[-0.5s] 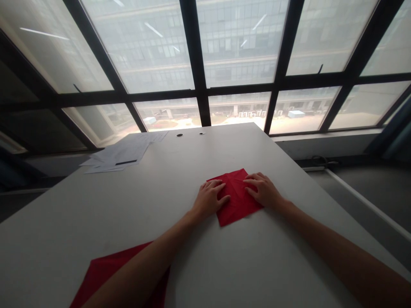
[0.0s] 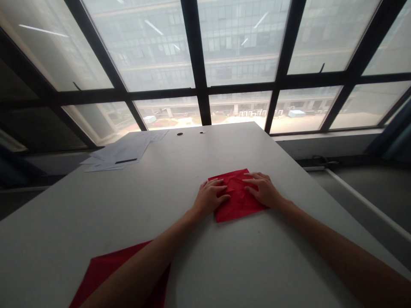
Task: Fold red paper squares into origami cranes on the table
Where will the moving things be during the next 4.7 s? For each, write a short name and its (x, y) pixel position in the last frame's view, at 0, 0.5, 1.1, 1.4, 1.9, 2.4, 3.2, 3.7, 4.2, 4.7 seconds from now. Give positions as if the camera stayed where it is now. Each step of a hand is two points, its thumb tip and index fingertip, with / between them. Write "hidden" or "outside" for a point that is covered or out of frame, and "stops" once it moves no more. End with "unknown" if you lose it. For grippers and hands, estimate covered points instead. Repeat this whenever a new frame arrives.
red origami paper: (236, 195) (237, 195) (237, 191) (238, 195) (231, 179) (236, 181) (232, 184) (232, 194) (236, 194) (238, 199)
left hand: (229, 196)/(229, 188) (228, 195)/(230, 190) (227, 189)/(229, 190) (231, 196)/(232, 196) (223, 182)/(223, 182) (223, 182)/(225, 182) (220, 181)/(221, 181) (228, 188)/(225, 176) (229, 187)/(229, 179) (235, 203)/(238, 185)
right hand: (247, 188)/(241, 183) (247, 188)/(244, 189) (251, 179)/(245, 180) (248, 182)/(242, 183) (247, 175)/(251, 164) (245, 178)/(243, 172) (243, 184)/(243, 169) (239, 191)/(239, 173) (242, 183)/(239, 179) (241, 192)/(234, 185)

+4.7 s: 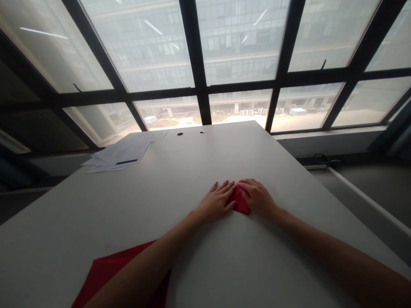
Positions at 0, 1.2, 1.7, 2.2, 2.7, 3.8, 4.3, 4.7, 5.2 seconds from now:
red origami paper: (238, 199) (235, 196) (235, 196) (237, 202) (243, 243) (240, 256) (241, 259) (243, 264) (241, 260)
left hand: (236, 202)/(239, 185) (238, 205)/(239, 186) (238, 204)/(238, 184) (236, 205)/(238, 190) (242, 254)/(243, 224) (234, 267)/(238, 236) (236, 273)/(239, 239) (237, 279)/(242, 242) (237, 277)/(241, 239)
right hand: (242, 191)/(235, 185) (237, 200)/(234, 184) (233, 204)/(233, 185) (232, 212)/(234, 191) (242, 265)/(238, 224) (250, 260)/(236, 237) (251, 265)/(237, 240) (252, 269)/(237, 240) (250, 264)/(238, 236)

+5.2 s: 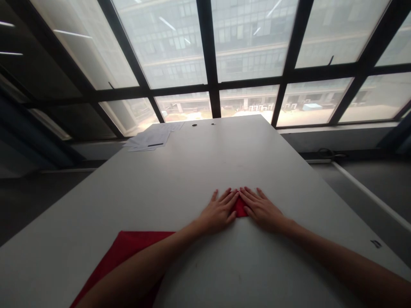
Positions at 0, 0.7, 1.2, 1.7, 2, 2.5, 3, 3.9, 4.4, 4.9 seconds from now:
red origami paper: (240, 205) (239, 205) (242, 204) (241, 205) (242, 205) (244, 206) (244, 212) (250, 209) stops
left hand: (236, 214)/(240, 193) (236, 213)/(241, 193) (237, 213)/(242, 194) (239, 214)/(243, 194) (239, 214)/(243, 194) (238, 216)/(245, 196) (240, 220)/(248, 201) (244, 223)/(253, 207) (246, 228)/(255, 207) unknown
right hand: (245, 208)/(238, 193) (245, 206)/(239, 191) (246, 206)/(241, 188) (243, 213)/(239, 191) (243, 211)/(240, 190) (250, 209)/(246, 188) (250, 225)/(240, 199) (253, 218)/(249, 193) (253, 224)/(245, 198) (253, 222)/(246, 196)

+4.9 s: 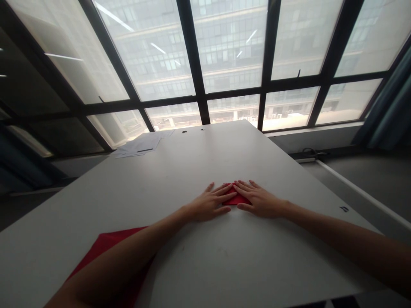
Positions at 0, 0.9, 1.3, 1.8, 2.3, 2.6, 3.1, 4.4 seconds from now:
red origami paper: (236, 196) (234, 194) (235, 193) (232, 192) (233, 191) stops
right hand: (238, 207)/(232, 185) (238, 197)/(234, 183) (242, 192)/(239, 181) (238, 197)/(232, 184) (235, 199)/(231, 191) (236, 201)/(231, 197) (236, 203)/(230, 199) (239, 197)/(230, 192)

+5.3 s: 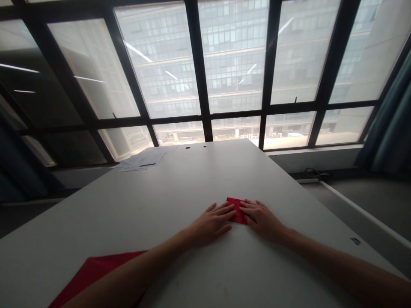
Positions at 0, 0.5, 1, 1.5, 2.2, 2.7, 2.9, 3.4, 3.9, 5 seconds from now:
red origami paper: (237, 210) (239, 222) (235, 217) (233, 218) (233, 218) (235, 216) (235, 215) (234, 215) (236, 215) (239, 213)
left hand: (230, 227)/(239, 211) (230, 223)/(237, 221) (229, 220)/(236, 210) (227, 215)/(229, 202) (226, 217)/(237, 215) (235, 237)/(238, 215) (235, 235)/(238, 222) (232, 224)/(233, 225) (228, 221)/(235, 222) (232, 224)/(240, 216)
right hand: (246, 217)/(235, 208) (246, 219)/(239, 220) (243, 228)/(235, 225) (243, 231)/(235, 230) (243, 226)/(237, 225) (246, 219)/(238, 221) (245, 222)/(237, 223) (242, 225)/(239, 225) (248, 214)/(242, 219) (256, 209)/(243, 202)

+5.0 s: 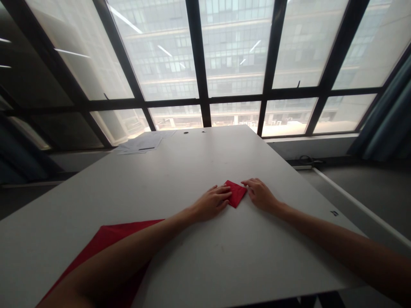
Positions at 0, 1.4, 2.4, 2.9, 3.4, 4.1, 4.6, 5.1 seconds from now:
left hand: (228, 202)/(236, 195) (231, 209)/(242, 203) (232, 211)/(239, 203) (231, 207)/(237, 191) (231, 210)/(240, 196) (226, 215)/(234, 213) (230, 209)/(238, 208) (228, 208)/(238, 205)
right hand: (250, 191)/(239, 184) (241, 195)/(237, 197) (239, 205)/(231, 188) unknown

